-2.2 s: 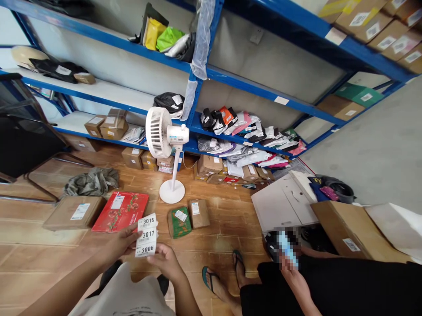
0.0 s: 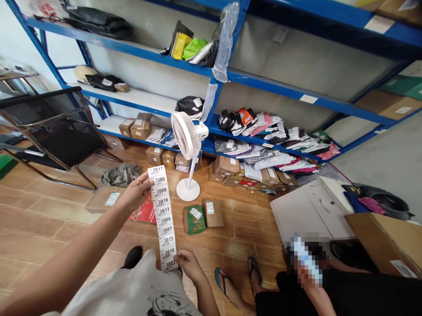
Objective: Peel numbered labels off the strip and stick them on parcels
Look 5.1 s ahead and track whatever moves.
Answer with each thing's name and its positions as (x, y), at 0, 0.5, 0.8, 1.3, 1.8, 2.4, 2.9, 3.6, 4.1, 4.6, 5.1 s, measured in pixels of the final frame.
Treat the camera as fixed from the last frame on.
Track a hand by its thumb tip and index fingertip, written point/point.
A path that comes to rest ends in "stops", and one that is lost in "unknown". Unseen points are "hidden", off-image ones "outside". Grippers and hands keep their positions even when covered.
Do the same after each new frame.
strip of white numbered labels: (164, 218) (159, 216) (149, 215) (133, 219) (121, 250) (150, 259) (180, 245) (192, 236) stops
left hand: (157, 182)/(157, 171) (141, 177)/(141, 166) (122, 170)/(121, 157) (109, 168)/(112, 154) (113, 253)/(116, 250) (155, 255)/(154, 267) (185, 239)/(183, 247) (194, 230)/(193, 237) (193, 232)/(193, 238) (196, 235)/(196, 238) (196, 235)/(196, 238)

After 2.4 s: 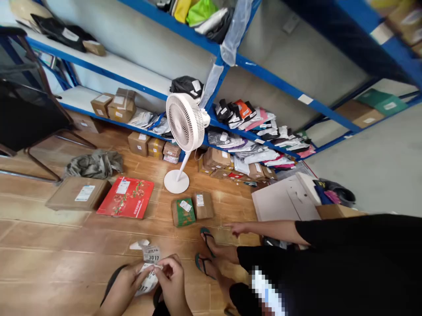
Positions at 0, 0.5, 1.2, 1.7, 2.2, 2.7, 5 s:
strip of white numbered labels: (148, 270) (173, 242) (183, 230) (182, 230) (183, 230) (184, 230) (176, 219)
left hand: (155, 267)/(152, 279) (178, 236)/(176, 243) (185, 224)/(183, 230) (184, 226)/(183, 232) (186, 229)/(186, 231) (186, 229)/(186, 231) unknown
right hand: (155, 270)/(156, 269) (179, 234)/(179, 238) (186, 224)/(186, 226) (185, 222)/(185, 224) (187, 222)/(187, 224) (187, 224)/(187, 226) (188, 236)/(191, 238)

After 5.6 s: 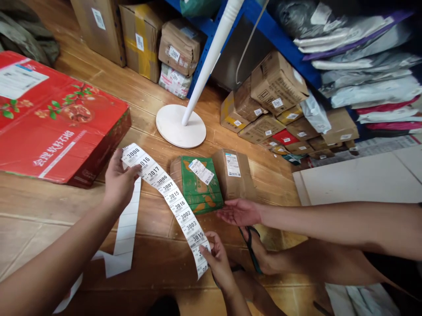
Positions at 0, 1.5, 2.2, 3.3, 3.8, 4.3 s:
strip of white numbered labels: (173, 197) (170, 194) (168, 200) (166, 198) (169, 207) (169, 208)
left hand: (144, 163)/(124, 146) (136, 159)/(119, 149) (152, 176)/(137, 172) (185, 217)/(185, 222) (185, 220)/(187, 223) (184, 222)/(184, 230)
right hand: (200, 246)/(204, 237) (200, 249)/(196, 239) (202, 255)/(200, 247) (303, 186)/(291, 179) (192, 221)/(192, 217) (194, 222)/(188, 216)

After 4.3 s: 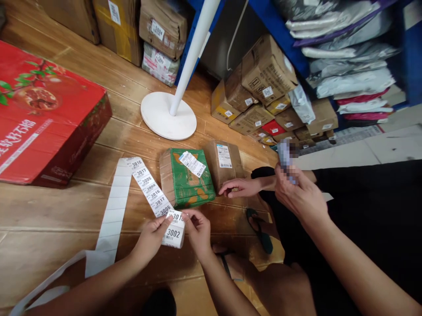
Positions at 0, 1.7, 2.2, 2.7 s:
strip of white numbered labels: (160, 204) (147, 197) (138, 196) (147, 188)
left hand: (175, 218)/(176, 225) (169, 223)/(168, 220) (155, 208)/(153, 206) (162, 197)/(161, 198)

